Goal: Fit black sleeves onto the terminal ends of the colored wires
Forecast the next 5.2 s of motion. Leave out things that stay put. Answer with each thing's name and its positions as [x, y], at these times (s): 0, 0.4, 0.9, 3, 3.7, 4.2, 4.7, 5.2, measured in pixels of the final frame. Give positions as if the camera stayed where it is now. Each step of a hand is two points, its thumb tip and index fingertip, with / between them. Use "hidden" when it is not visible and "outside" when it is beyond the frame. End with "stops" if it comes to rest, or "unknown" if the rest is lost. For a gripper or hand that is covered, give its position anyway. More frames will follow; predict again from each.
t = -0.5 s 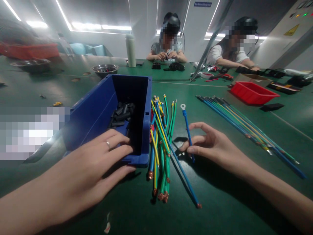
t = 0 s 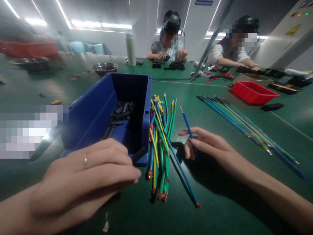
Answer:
short blue wire with ring terminal: [190, 133] [189, 133] [178, 148] [167, 164] [166, 170] [168, 159] [165, 164] [166, 165]
black sleeve: hidden hidden hidden [137, 161] [139, 164] [147, 158] [148, 163] [149, 165]
right hand: [190, 138]/[178, 135] [188, 140]/[178, 137] [185, 153]/[174, 155] [187, 169]/[170, 159] [183, 173]/[166, 164] [184, 164]/[169, 157] [182, 167]/[167, 161] [182, 168]/[167, 162]

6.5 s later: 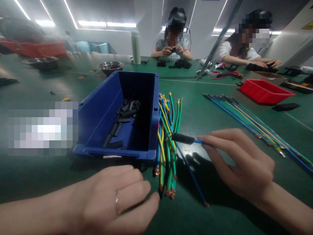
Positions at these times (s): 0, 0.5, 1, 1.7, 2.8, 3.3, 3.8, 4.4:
short blue wire with ring terminal: [200, 142] [193, 131] [198, 133] [210, 121] [216, 113] [220, 108] [221, 108] [223, 108]
black sleeve: [183, 138] [183, 127] [186, 125] [198, 115] [204, 104] [208, 98] [209, 99] [211, 99]
left hand: [139, 199]/[158, 197] [149, 193]/[170, 189] [149, 199]/[173, 193] [157, 204]/[174, 201] [154, 211]/[166, 207] [155, 210]/[165, 207] [154, 208]/[166, 206] [155, 206]/[168, 206]
right hand: [207, 146]/[198, 142] [199, 134]/[195, 132] [210, 142]/[207, 144] [223, 128]/[216, 128] [219, 122]/[220, 114] [221, 122]/[222, 114] unknown

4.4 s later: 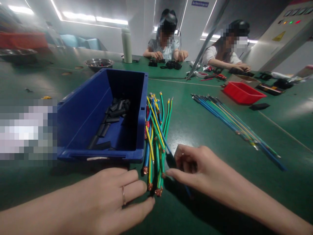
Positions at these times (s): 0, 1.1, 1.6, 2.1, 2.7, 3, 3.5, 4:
long blue wire with thin branch lead: [172, 158] [185, 134] [171, 151] [160, 200] [163, 196] [165, 194] [165, 189] [162, 195]
left hand: [141, 205]/[155, 203] [142, 205]/[155, 204] [134, 220]/[153, 201] unknown
right hand: [165, 172]/[177, 171] [180, 145]/[182, 149] [195, 173]/[200, 193] [184, 199]/[198, 212] [169, 202]/[160, 189] [177, 203]/[172, 206] [191, 204]/[167, 199] [182, 211]/[163, 207]

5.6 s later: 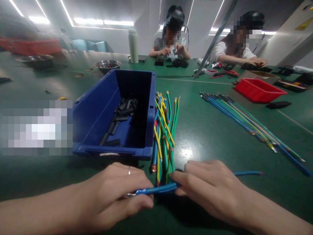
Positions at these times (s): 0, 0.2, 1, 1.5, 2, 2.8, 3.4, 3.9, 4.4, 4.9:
long blue wire with thin branch lead: [183, 183] [185, 182] [194, 182] [193, 185] [192, 184] [196, 150] [199, 154] [199, 156] [199, 160] [193, 166]
black sleeve: hidden hidden hidden hidden hidden [142, 145] [144, 144] [146, 148] [148, 156] [153, 163]
left hand: [147, 198]/[151, 203] [153, 197]/[151, 201] [138, 130]/[143, 131] [132, 128]/[140, 134] [132, 127]/[138, 133] [143, 148]/[147, 145] [145, 150]/[149, 140] [141, 151]/[152, 139] [146, 160]/[155, 149] [151, 166]/[161, 150]
right hand: [179, 191]/[177, 185] [179, 186]/[176, 181] [187, 187]/[182, 180] [185, 188]/[179, 182] [187, 188]/[178, 178] [196, 152]/[186, 144] [199, 152]/[190, 147] [200, 153]/[191, 150] [199, 160]/[188, 157] [190, 162]/[181, 160]

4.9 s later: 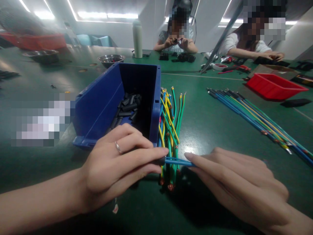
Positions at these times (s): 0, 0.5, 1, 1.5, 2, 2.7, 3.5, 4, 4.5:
long blue wire with thin branch lead: [201, 165] [204, 158] [200, 163] [200, 163] [204, 162] [198, 153] [196, 159] [196, 155] [226, 121]
black sleeve: [158, 161] [165, 150] [166, 157] [167, 157] [171, 158] [163, 153] [157, 152] [156, 145] [200, 82]
left hand: [155, 163]/[166, 147] [144, 153]/[155, 143] [147, 156]/[157, 151] [149, 157]/[159, 153] [149, 160]/[153, 144] [143, 149]/[145, 160] [137, 142]/[141, 155] [137, 140]/[140, 149] unknown
right hand: [198, 161]/[188, 159] [211, 156]/[198, 152] [207, 164]/[190, 155] [206, 167]/[190, 156] [206, 164]/[193, 155] [199, 155]/[190, 149] [199, 166]/[187, 168] [200, 158]/[195, 158] [225, 125]/[232, 127]

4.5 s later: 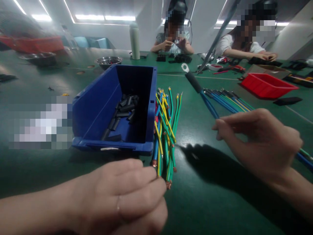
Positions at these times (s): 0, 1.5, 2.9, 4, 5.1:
long blue wire with thin branch lead: [219, 119] [229, 123] [240, 115] [231, 109] [231, 109]
black sleeve: [194, 82] [200, 99] [206, 93] [201, 90] [201, 90]
right hand: [218, 123]/[224, 125] [226, 124]/[222, 126] [237, 132]/[237, 128] [221, 122]/[222, 120] [208, 126]/[205, 119]

